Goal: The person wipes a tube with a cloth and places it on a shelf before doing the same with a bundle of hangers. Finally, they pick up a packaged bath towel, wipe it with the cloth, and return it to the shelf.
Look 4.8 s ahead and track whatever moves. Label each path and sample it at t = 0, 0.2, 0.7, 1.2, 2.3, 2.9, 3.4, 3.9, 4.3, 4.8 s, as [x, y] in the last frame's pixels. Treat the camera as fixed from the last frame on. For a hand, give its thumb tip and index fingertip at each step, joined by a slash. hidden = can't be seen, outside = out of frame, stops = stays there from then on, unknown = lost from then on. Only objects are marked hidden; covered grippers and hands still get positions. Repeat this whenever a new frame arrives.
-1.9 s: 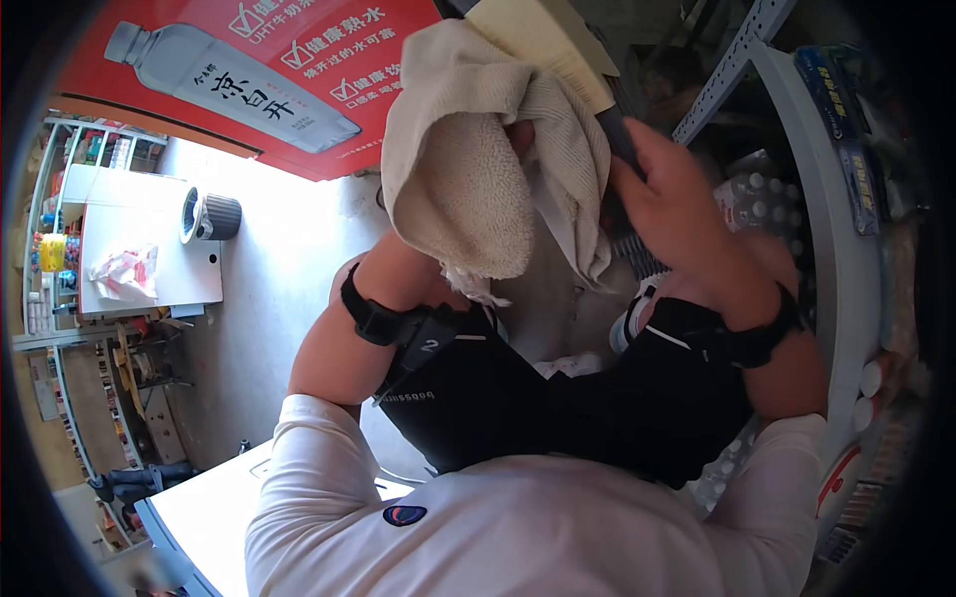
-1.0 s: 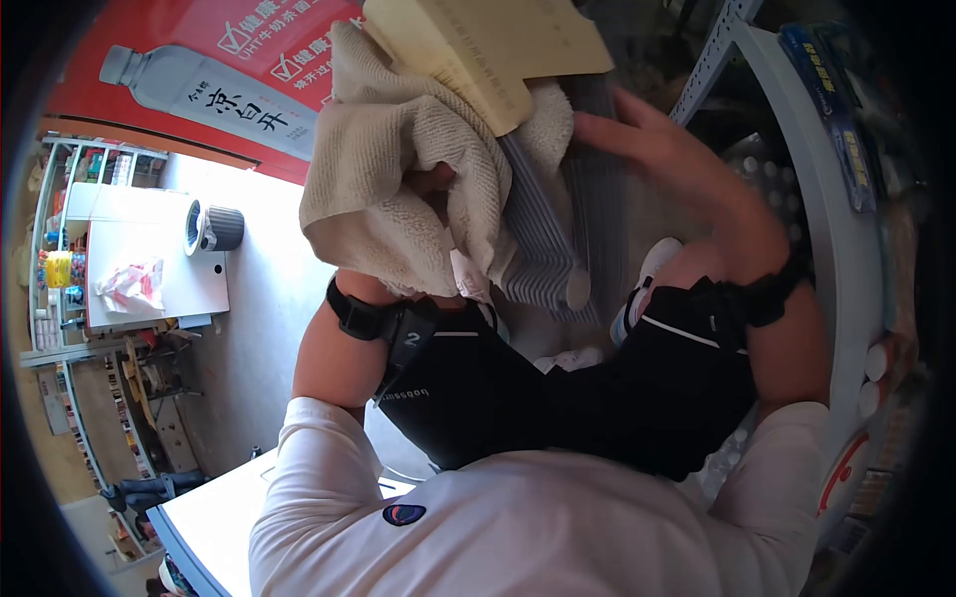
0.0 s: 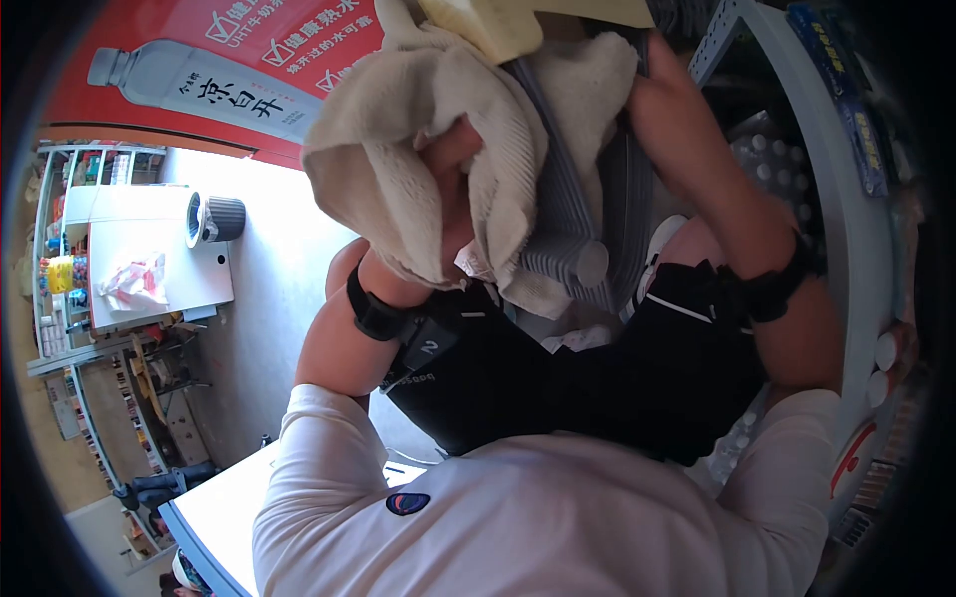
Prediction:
beige cloth: [441, 157] [468, 153] [508, 171] [474, 150] [498, 188] [522, 188] [494, 179] [419, 155] [362, 127] [503, 158]
bundle of gray hangers: [583, 82] [582, 71] [587, 72] [563, 84] [567, 90] [594, 88] [649, 116] [642, 70] [631, 22] [581, 86]
left hand: [499, 166]/[486, 109] [502, 168]/[521, 133] [530, 217]/[531, 171] [531, 171]/[536, 123] [531, 208]/[520, 131] [537, 205]/[522, 132] [545, 185]/[550, 131] [444, 137]/[430, 83] [395, 102]/[342, 60] [575, 182]/[563, 115]
right hand: [605, 60]/[601, 20] [580, 55]/outside [628, 50]/[627, 14] [594, 64]/outside [612, 63]/[621, 12] [655, 58]/[649, 4] [702, 37]/[702, 11] [674, 32]/[678, 2] [646, 48]/outside [590, 84]/[573, 32]

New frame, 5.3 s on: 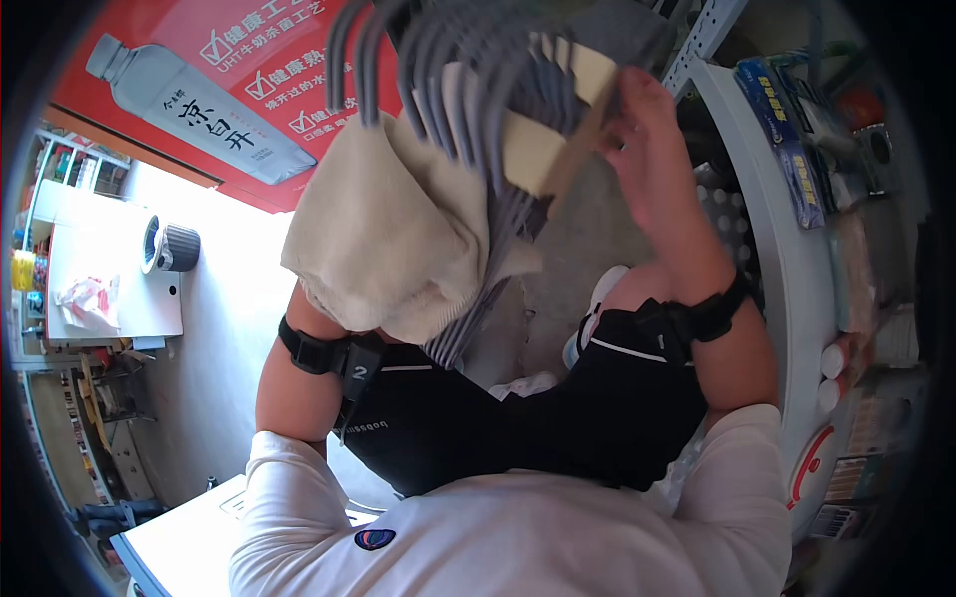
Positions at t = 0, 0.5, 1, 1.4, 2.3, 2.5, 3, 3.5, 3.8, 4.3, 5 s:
beige cloth: [391, 231] [433, 241] [454, 279] [461, 292] [467, 290] [458, 289] [446, 252] [450, 277] [439, 255] [423, 238] [354, 227]
bundle of gray hangers: [515, 142] [557, 188] [569, 204] [596, 181] [583, 203] [595, 187] [551, 189] [583, 184] [576, 176] [535, 199] [590, 152]
left hand: [438, 238]/[424, 178] [467, 265]/[464, 206] [485, 269]/[485, 206] [543, 188]/[520, 192] [502, 278]/[504, 216] [497, 282]/[501, 217] [466, 281]/[468, 224] [473, 276]/[472, 207] [454, 263]/[456, 203] [462, 232]/[451, 177] [394, 178]/[363, 139]
right hand: [632, 83]/[627, 70] [641, 90]/[617, 87] [631, 94]/[597, 82] [662, 89]/[635, 74] [658, 79]/[618, 79] [666, 85]/[633, 85] [632, 102]/[611, 106] [654, 86]/[624, 70] [656, 90]/[624, 77] [637, 113]/[610, 108] [699, 100]/[676, 78]

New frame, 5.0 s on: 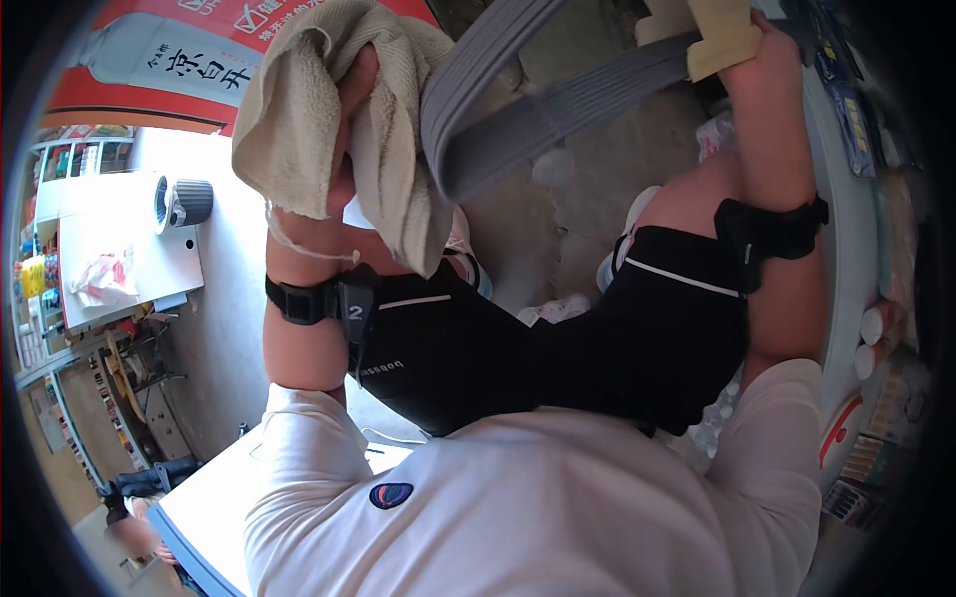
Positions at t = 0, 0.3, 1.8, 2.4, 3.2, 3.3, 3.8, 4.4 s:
beige cloth: [344, 127] [377, 126] [447, 122] [450, 151] [391, 62] [414, 103] [414, 83] [607, 123]
bundle of gray hangers: [627, 52] [650, 38] [678, 27] [673, 35] [642, 6] [631, 2] outside [874, 128]
left hand: [387, 61]/[349, 29] [427, 147]/[435, 79] [425, 89]/[367, 19] [420, 55]/[420, 32] [423, 64]/[392, 18] [419, 65]/[372, 26] [488, 84]/[448, 11] [645, 175]/[663, 98]
right hand: [749, 9]/outside [759, 22]/[741, 9] [752, 41]/[731, 23] [749, 38]/[727, 25] [749, 36]/[738, 25] [757, 21]/[758, 27] unknown

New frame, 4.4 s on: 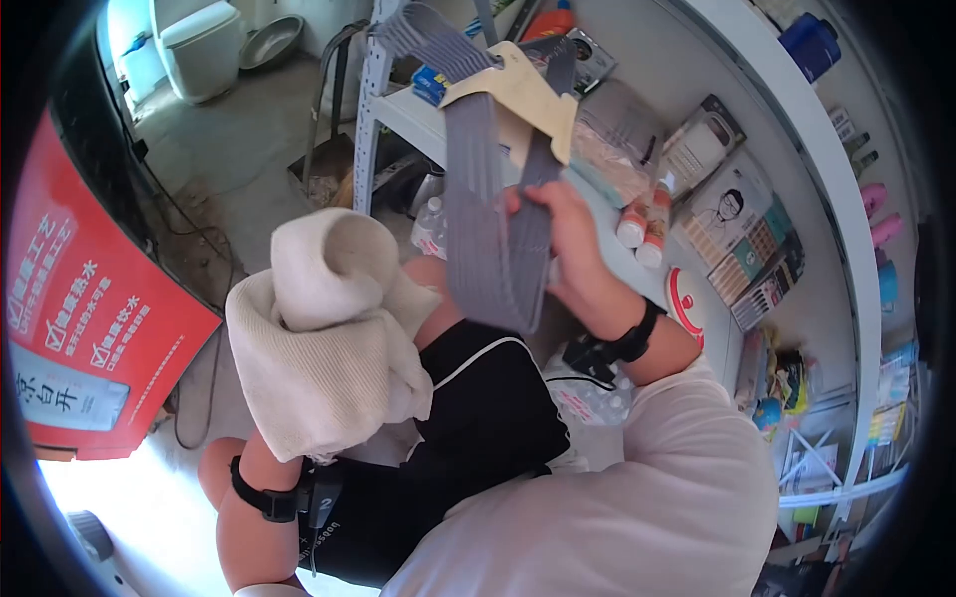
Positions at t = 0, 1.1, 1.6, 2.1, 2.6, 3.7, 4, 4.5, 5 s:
beige cloth: [326, 336] [292, 343] [293, 337] [300, 339] [292, 340] [314, 352] [228, 404] [173, 385] [114, 386]
bundle of gray hangers: [500, 149] [618, 132] [620, 129] [620, 129] [620, 129] [620, 129] [620, 129] hidden hidden
packaged bath towel with cartoon man: [724, 212] [724, 212] [724, 212] [724, 212] [736, 211] [663, 257] [254, 218] [201, 259] [209, 315]
left hand: [366, 349]/[346, 292] [322, 349]/[292, 301] [293, 322]/[257, 277] [277, 310]/[241, 273] [301, 336]/[275, 302] [263, 346]/[264, 312] [254, 387]/[219, 354] [198, 350]/[167, 324] [87, 352]/[72, 330]
right hand: [534, 191]/[520, 195] [657, 141]/[659, 154] [673, 230]/[683, 221] [684, 289]/[694, 271] [713, 237]/[713, 247] [656, 304]/[638, 251] [346, 202]/[324, 165] [258, 296]/[237, 234] [291, 307]/[265, 272]

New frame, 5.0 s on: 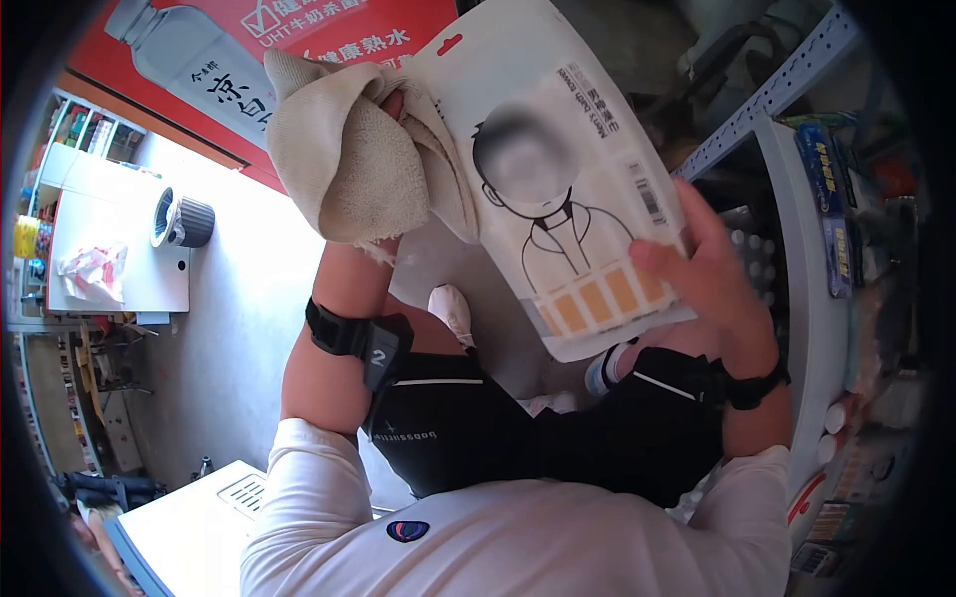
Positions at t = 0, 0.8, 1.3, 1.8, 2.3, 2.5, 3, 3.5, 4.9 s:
beige cloth: [361, 152] [577, 361] [547, 128] [495, 288] [432, 203] [453, 298] [526, 153] hidden [535, 135]
packaged bath towel with cartoon man: [545, 179] [482, 216] [447, 279] [487, 166] [566, 167] [488, 183] [479, 265] [496, 226] [661, 223]
left hand: [355, 101]/[346, 70] [428, 192]/[489, 157] [368, 192]/[464, 145] [351, 178]/[438, 129] [391, 122]/[454, 112] [401, 159]/[464, 132] [506, 256]/[565, 244] [526, 315]/[515, 217] [572, 103]/[574, 95]
right hand: [637, 250]/[629, 192] [612, 290]/[526, 285] [570, 344]/[494, 365] [634, 275]/[555, 237] [691, 246]/[684, 123] [621, 239]/[617, 152] [556, 304]/[548, 196] [538, 335]/[566, 176] [734, 198]/[672, 165]

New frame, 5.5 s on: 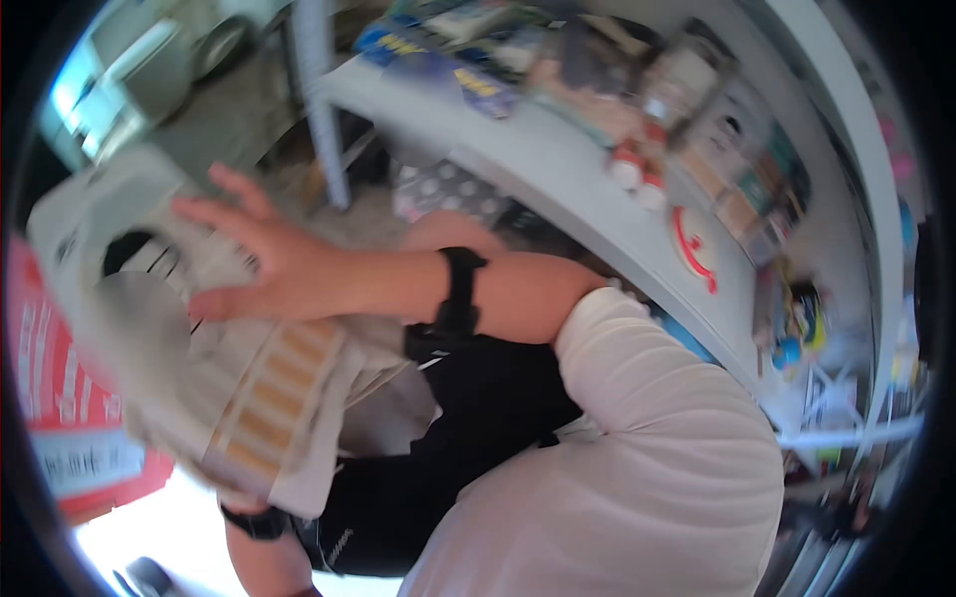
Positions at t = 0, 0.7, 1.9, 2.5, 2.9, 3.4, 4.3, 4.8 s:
beige cloth: [366, 381] [312, 330] [294, 397] [317, 354] [309, 367] [295, 410] [174, 457] [177, 474]
packaged bath towel with cartoon man: [202, 328] [427, 192] hidden [604, 52] [604, 52] hidden hidden hidden
packaged bath towel with cartoon man: [720, 137] [720, 137] hidden [733, 148] [735, 146] [645, 206] [121, 379] [117, 392]
left hand: [202, 372]/[193, 331] [353, 338]/[327, 292] [328, 371]/[312, 321] [316, 357]/[290, 321] [308, 363]/[275, 326] [294, 375]/[259, 341] [151, 426]/[160, 363] [159, 459]/[165, 379]
right hand: [210, 332]/[197, 192] [547, 294]/[528, 214] [689, 86]/[665, 79] [716, 166]/[755, 185] [740, 162]/[759, 169] [703, 226]/[708, 191] [224, 456]/[151, 366] [215, 457]/[148, 369]

